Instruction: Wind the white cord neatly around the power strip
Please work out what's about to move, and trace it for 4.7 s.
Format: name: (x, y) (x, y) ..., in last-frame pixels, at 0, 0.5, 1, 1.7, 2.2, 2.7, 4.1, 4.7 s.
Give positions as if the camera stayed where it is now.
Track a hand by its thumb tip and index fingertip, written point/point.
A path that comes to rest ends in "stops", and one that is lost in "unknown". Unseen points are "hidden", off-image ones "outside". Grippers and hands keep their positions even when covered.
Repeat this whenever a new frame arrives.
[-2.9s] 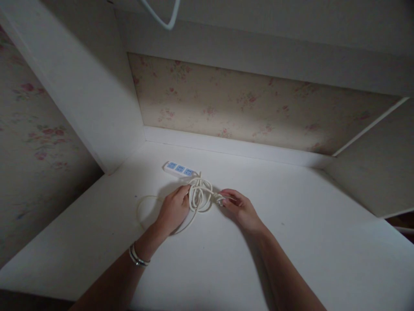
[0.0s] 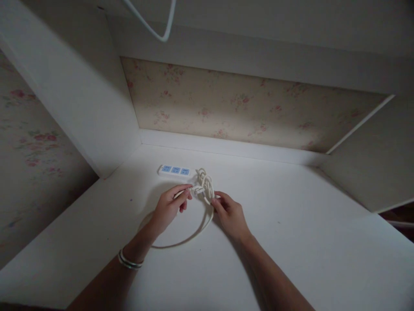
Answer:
left hand: (190, 191)/(192, 186) (197, 208)/(209, 198) (179, 186)/(182, 189) (199, 207)/(207, 200) (200, 218)/(198, 206) (193, 211)/(194, 208) (183, 195)/(188, 191) (197, 204)/(197, 212)
right hand: (215, 199)/(213, 197) (201, 216)/(197, 227) (249, 184)/(245, 195) (260, 181)/(257, 191) (284, 194)/(284, 194) (258, 185)/(256, 182) (237, 191)/(240, 181) (230, 191)/(238, 179)

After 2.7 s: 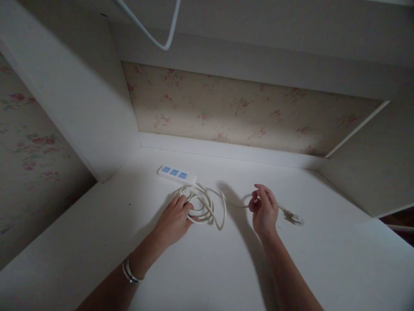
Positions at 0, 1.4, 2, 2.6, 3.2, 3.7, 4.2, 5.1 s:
left hand: (193, 216)/(194, 213) (183, 199)/(188, 196) (197, 209)/(197, 217) (203, 213)/(206, 214) (198, 206)/(196, 217) (196, 203)/(198, 203) (188, 200)/(190, 200) (203, 206)/(201, 197)
right hand: (259, 190)/(257, 187) (237, 195)/(240, 185) (231, 195)/(238, 183) (212, 208)/(215, 189) (205, 220)/(201, 202) (237, 190)/(230, 192) (245, 189)/(242, 197) (215, 203)/(210, 212)

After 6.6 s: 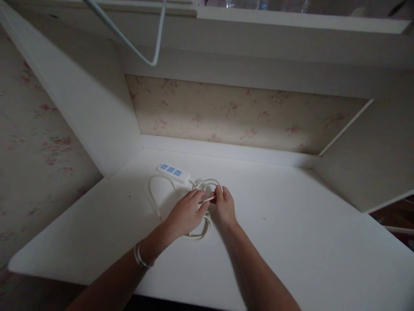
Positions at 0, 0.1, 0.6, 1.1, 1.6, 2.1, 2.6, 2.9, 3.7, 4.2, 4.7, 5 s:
white power strip with cord: (175, 173) (175, 172) (175, 174) (169, 174) (163, 175) (163, 176) (168, 173) (190, 184) (187, 180) stops
left hand: (206, 202)/(208, 198) (210, 202)/(211, 199) (146, 162)/(148, 167) unknown

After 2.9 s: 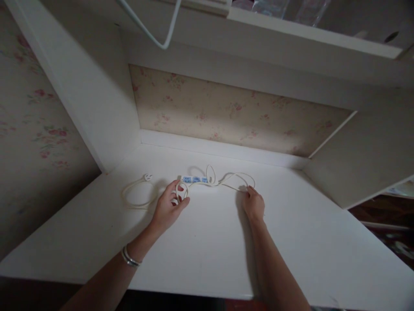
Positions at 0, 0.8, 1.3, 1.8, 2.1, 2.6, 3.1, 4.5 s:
left hand: (189, 196)/(181, 180) (190, 202)/(189, 202) (186, 198)/(187, 196) (183, 197)/(188, 193) (184, 197)/(189, 194) (186, 201)/(188, 198) (186, 197)/(186, 202) (176, 185)/(178, 189)
right hand: (248, 192)/(243, 187) (216, 183)/(214, 181) (211, 186)/(210, 186) (210, 188)/(213, 193) (206, 189)/(206, 194) (191, 204)/(181, 200) (193, 203)/(185, 196) (229, 196)/(224, 190)

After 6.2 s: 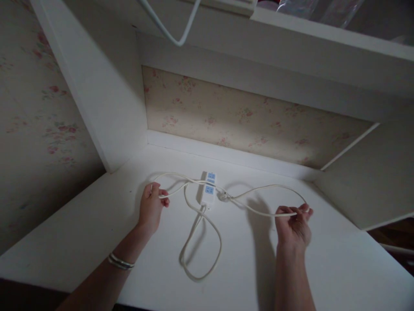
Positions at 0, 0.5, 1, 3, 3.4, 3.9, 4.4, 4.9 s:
white power strip with cord: (210, 188) (209, 190) (209, 190) (218, 185) (219, 182) (219, 180) (190, 171) (159, 174)
left hand: (159, 183)/(160, 187) (170, 194)/(169, 198) (170, 190)/(167, 179) (223, 218)/(225, 217) (198, 185)/(215, 184) (212, 186)/(229, 189) (190, 177)/(190, 170) (164, 181)/(157, 172)
right hand: (301, 208)/(310, 209) (282, 208)/(292, 212) (280, 204)/(282, 209) (247, 194)/(239, 192) (259, 193)/(256, 197) (249, 193)/(249, 197) (278, 203)/(278, 206) (239, 200)/(239, 199)

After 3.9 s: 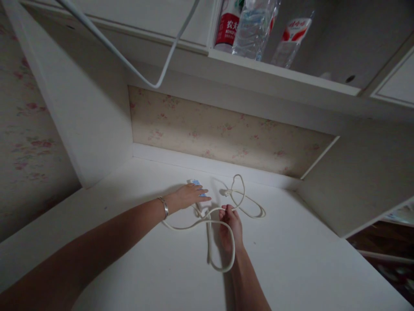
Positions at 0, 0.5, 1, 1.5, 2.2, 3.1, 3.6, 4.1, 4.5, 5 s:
white power strip with cord: (199, 193) (171, 184) (136, 187) (164, 214) (157, 214) (152, 233) (146, 226) (143, 228) (128, 224) (128, 226)
left hand: (193, 199)/(209, 201) (172, 190)/(172, 183) (141, 195)/(134, 186) (167, 223)/(165, 203) (156, 222)/(167, 203) (163, 253)/(165, 234) (164, 233)/(162, 223) (163, 235)/(164, 222) (155, 218)/(153, 214) (156, 216)/(153, 216)
right hand: (227, 205)/(227, 208) (256, 214)/(256, 217) (217, 212)/(218, 211) unknown

